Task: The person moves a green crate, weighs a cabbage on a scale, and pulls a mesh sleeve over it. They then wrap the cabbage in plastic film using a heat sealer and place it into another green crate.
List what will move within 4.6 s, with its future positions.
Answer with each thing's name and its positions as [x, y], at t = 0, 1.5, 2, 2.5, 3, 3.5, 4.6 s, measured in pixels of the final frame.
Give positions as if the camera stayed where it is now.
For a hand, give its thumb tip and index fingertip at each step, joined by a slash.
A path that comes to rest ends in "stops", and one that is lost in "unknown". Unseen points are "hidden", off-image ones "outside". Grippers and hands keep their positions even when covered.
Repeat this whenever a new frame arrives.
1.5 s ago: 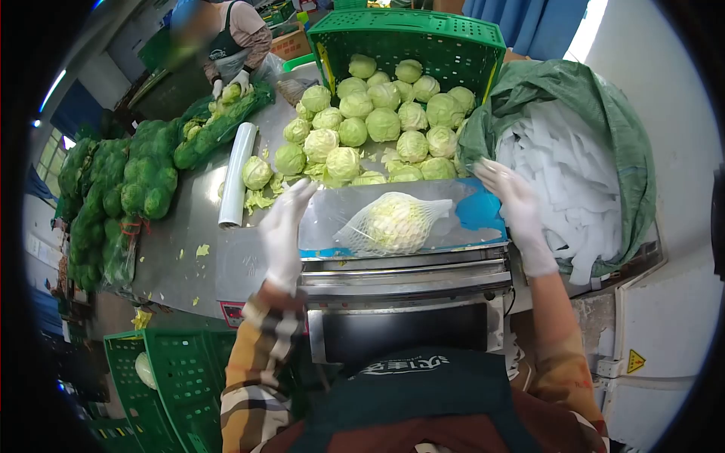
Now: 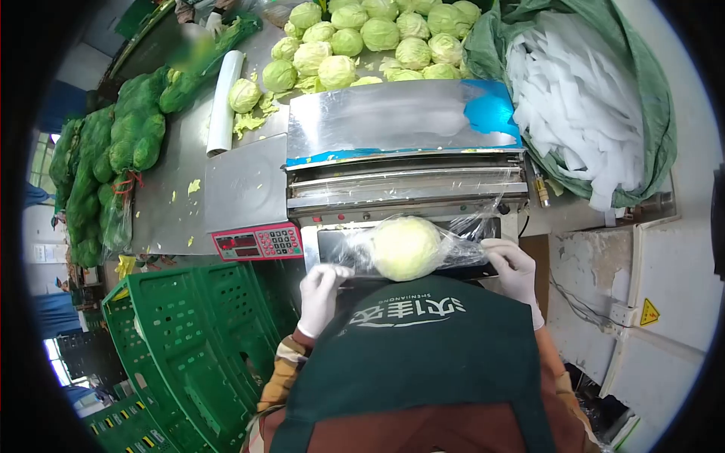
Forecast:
pale green cabbage: [406, 248] [301, 341] [339, 340] [139, 373] hidden hidden hidden
pale green cabbage: [312, 58] [312, 58] [312, 58] [312, 58] [312, 58] [312, 58] [226, 148]
white foam mesh sleeve: [403, 248] [278, 349] [303, 364] [148, 371] hidden hidden hidden
clear plastic film sheet: [410, 246] [300, 345] [332, 350] [150, 372] hidden hidden hidden
left hand: [335, 270]/[340, 273] [302, 277]/[313, 270] [325, 272]/[351, 267] [150, 325]/[132, 331] [106, 319]/[104, 313] [305, 62]/[287, 57] [216, 142]/[211, 136]
right hand: [484, 258]/[482, 254] [286, 316]/[278, 310] [274, 365]/[257, 349] [324, 190]/[314, 217] [535, 121]/[520, 127] [538, 124]/[530, 129] [586, 93]/[580, 93]

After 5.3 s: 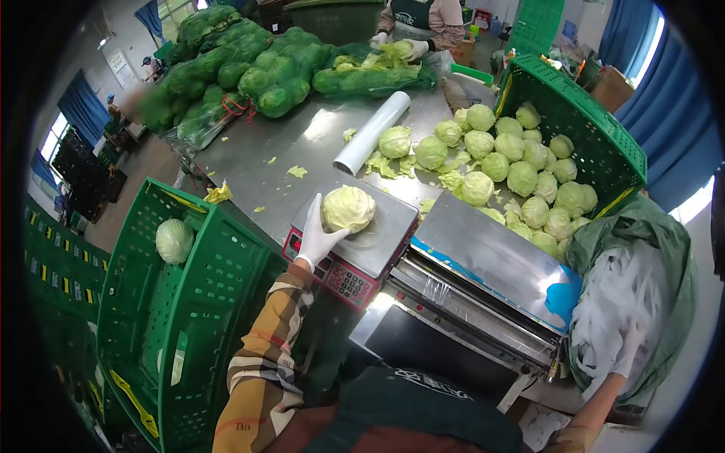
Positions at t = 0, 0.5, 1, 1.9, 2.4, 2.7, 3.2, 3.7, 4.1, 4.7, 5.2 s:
pale green cabbage: [348, 210] [352, 209] [352, 209] [352, 209] [352, 209] [352, 209] [352, 209] [352, 209] [352, 209] [352, 209] [372, 271]
white foam mesh sleeve: hidden hidden [639, 279] [399, 386] [459, 381] [436, 375] [380, 221] [380, 346] [406, 259] [333, 217] [364, 302]
left hand: [349, 232]/[320, 195] [326, 229]/[310, 207] [322, 232]/[309, 213] [460, 293]/[464, 268] [441, 305]/[460, 288] [431, 304]/[454, 295] [398, 272]/[416, 272] [379, 260]/[394, 272] [380, 279]/[383, 282] [326, 212]/[346, 210] [363, 245]/[390, 244]
right hand: [634, 319]/[632, 316] [613, 311]/[610, 308] [635, 280]/[635, 273] [454, 315]/[463, 294] [449, 315]/[455, 305] [479, 296]/[473, 295] [445, 304]/[434, 306] [425, 307]/[412, 303] [445, 204]/[437, 213] [353, 177]/[350, 181] [400, 305]/[390, 306]

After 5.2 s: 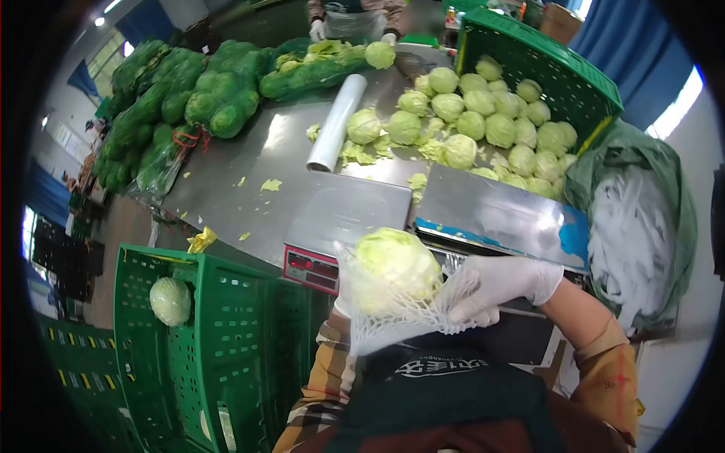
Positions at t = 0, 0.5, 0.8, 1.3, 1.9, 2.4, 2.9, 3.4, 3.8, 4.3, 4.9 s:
pale green cabbage: [393, 270] [477, 289] [530, 221] [533, 221] [532, 231] [532, 230] [532, 230] [533, 224] [538, 246] [486, 337] [497, 325]
white foam mesh sleeve: [399, 306] [466, 296] [531, 226] [528, 218] [526, 230] [531, 231] [531, 231] [534, 224] [538, 246] [486, 337] [497, 325]
clear plastic film sheet: hidden hidden hidden hidden hidden [522, 274] [542, 294] [539, 226] [542, 249] [499, 336] [509, 328]
left hand: [376, 245]/[404, 236] [463, 282]/[471, 265] [507, 209]/[515, 203] [509, 231]/[511, 223] [494, 240]/[496, 224] [443, 256]/[471, 252] [469, 287]/[478, 278] [527, 222]/[522, 182] [535, 235]/[525, 217] [481, 321]/[485, 329] [450, 328]/[449, 333]
right hand: [446, 301]/[433, 304] [503, 251]/[488, 250] [590, 227]/[559, 221] [556, 221]/[548, 208] [564, 228]/[557, 218] [584, 289]/[572, 274] [591, 316]/[586, 308] [561, 239]/[563, 200] [566, 247]/[552, 232] [530, 324]/[505, 341] [560, 320]/[555, 323]

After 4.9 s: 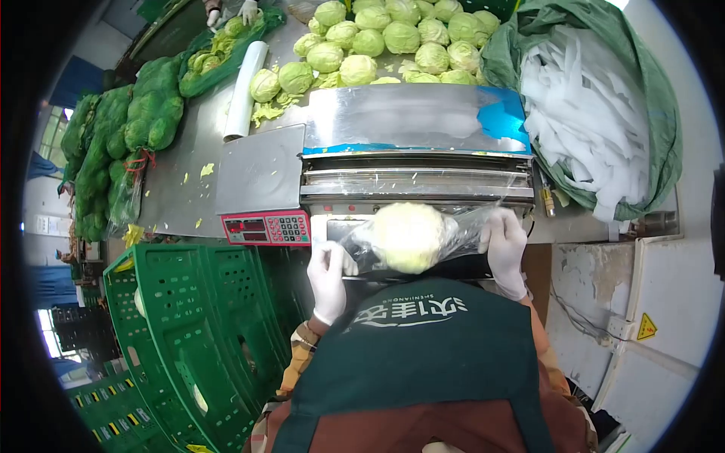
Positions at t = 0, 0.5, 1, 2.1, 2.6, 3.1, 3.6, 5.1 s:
pale green cabbage: [408, 237] [364, 277] [336, 271] [352, 273] [156, 348] hidden hidden [146, 290]
light green cabbage: [325, 57] [325, 57] [325, 57] [325, 57] [325, 57] [325, 57] [330, 47] [237, 167]
white foam mesh sleeve: [408, 237] [368, 277] [338, 271] [361, 268] [160, 350] hidden hidden [160, 286]
clear plastic film sheet: [415, 237] [382, 272] [344, 271] [374, 261] [162, 350] hidden hidden [160, 286]
left hand: [341, 249]/[342, 255] [288, 280]/[291, 288] [309, 236]/[310, 242] [283, 259]/[314, 244] [133, 340]/[125, 338] [310, 75]/[285, 50] [338, 57]/[319, 35] [300, 178]/[315, 150]
right hand: [491, 218]/[486, 223] [448, 212]/[451, 213] [335, 236]/[334, 230] [357, 157]/[335, 197] [464, 122]/[446, 137] [552, 126]/[542, 128] [568, 91]/[583, 92] [316, 189]/[320, 185]

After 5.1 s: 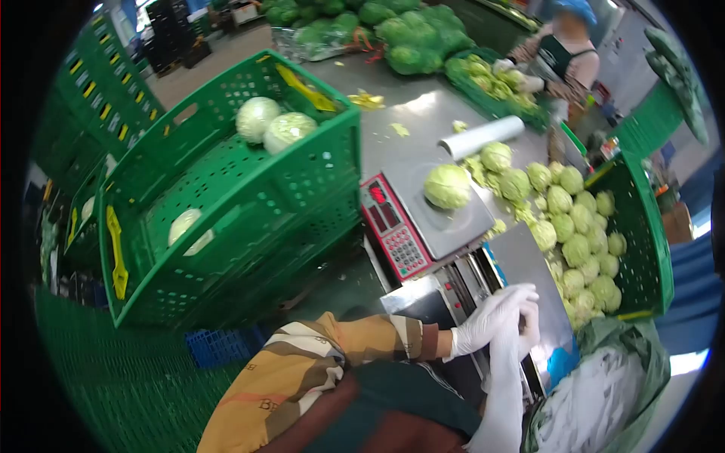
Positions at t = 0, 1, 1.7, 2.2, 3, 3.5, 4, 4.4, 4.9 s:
light green cabbage: [447, 187] [447, 187] [447, 187] [447, 187] [462, 272] [554, 305] [542, 317] stops
white foam mesh sleeve: [503, 385] [501, 308] [450, 194] [449, 189] [479, 267] [553, 306] [542, 318] stops
clear plastic film sheet: hidden hidden hidden hidden hidden hidden hidden [510, 345] [565, 368]
left hand: [518, 296]/[531, 289] [469, 296]/[478, 314] [414, 177]/[414, 187] [421, 177]/[414, 173] [465, 233]/[487, 250] [555, 278]/[551, 284] [513, 272]/[521, 265] [488, 290]/[500, 296] [536, 298]/[537, 299]
right hand: [507, 305]/[512, 306] [531, 282]/[528, 269] [498, 181]/[488, 187] [487, 179]/[474, 179] [528, 234]/[513, 235] [580, 332]/[575, 319] [542, 388]/[560, 372] [530, 394]/[531, 381] [579, 426]/[575, 417]

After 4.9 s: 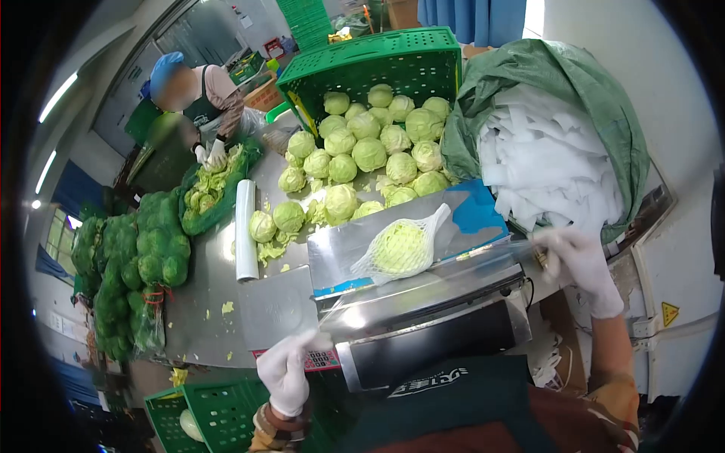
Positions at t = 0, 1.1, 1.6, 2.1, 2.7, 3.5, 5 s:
light green cabbage: [400, 247] [421, 359] [421, 352] [387, 378] [367, 399] [336, 417] hidden
light green cabbage: [292, 180] [292, 180] [292, 180] [292, 180] [292, 180] [292, 180] [318, 190]
white foam mesh sleeve: [401, 248] [421, 359] [421, 352] [390, 377] [369, 400] [336, 418] hidden
clear plastic film sheet: [425, 290] [426, 355] [430, 351] [397, 374] [362, 398] [335, 419] hidden
left hand: [312, 334]/[322, 321] [400, 349]/[419, 352] [371, 377]/[376, 379] [323, 387]/[329, 392] [336, 362]/[341, 363] [301, 404]/[319, 391] [320, 197]/[306, 174]
right hand: [543, 238]/[528, 241] [444, 334]/[444, 361] [491, 344]/[492, 341] [453, 323]/[455, 325] [351, 377]/[348, 374] [367, 342]/[355, 338] [599, 119]/[603, 107]

